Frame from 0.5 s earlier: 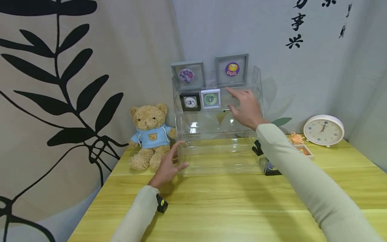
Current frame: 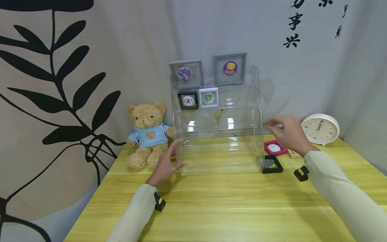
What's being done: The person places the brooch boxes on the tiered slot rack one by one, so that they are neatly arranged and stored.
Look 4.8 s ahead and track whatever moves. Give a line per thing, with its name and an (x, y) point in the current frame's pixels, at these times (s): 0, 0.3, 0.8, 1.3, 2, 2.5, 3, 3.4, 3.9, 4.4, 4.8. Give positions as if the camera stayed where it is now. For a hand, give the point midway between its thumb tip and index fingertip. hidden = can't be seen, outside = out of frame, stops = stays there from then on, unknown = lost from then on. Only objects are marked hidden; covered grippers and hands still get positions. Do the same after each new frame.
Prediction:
black brooch box with blue and yellow badge: (270, 164) (270, 164) (269, 164) (273, 164) (278, 148) (279, 129) (273, 119) (252, 98) (236, 88) (232, 93) (231, 93)
right hand: (263, 126) (268, 147) (265, 163) (269, 164) (278, 146) (281, 129) (274, 119) (253, 98) (236, 87) (232, 90) (229, 88)

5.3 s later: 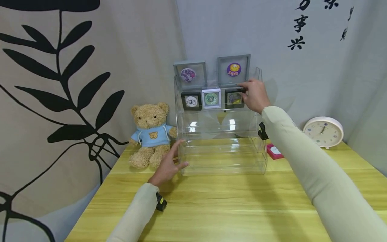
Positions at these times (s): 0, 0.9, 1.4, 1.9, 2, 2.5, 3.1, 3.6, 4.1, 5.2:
cream brooch box with orange badge: (298, 153) (298, 153) (298, 153) (301, 154) (301, 155) (299, 152) (277, 150) (252, 144) (234, 120) (212, 120)
right hand: (236, 90) (286, 123) (298, 155) (298, 156) (299, 157) (295, 153) (273, 150) (252, 137) (232, 117) (210, 114)

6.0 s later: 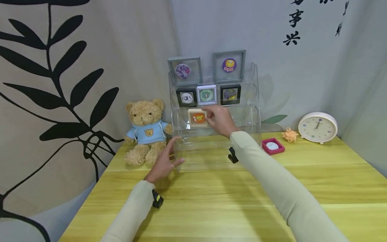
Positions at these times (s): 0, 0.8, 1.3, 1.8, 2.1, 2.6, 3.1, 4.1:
pink brooch box with white badge: (273, 146) (273, 146) (273, 146) (271, 147) (270, 148) (275, 146) (273, 138) (241, 119)
right hand: (201, 114) (257, 139) (270, 144) (269, 145) (268, 147) (272, 148) (270, 139) (247, 114)

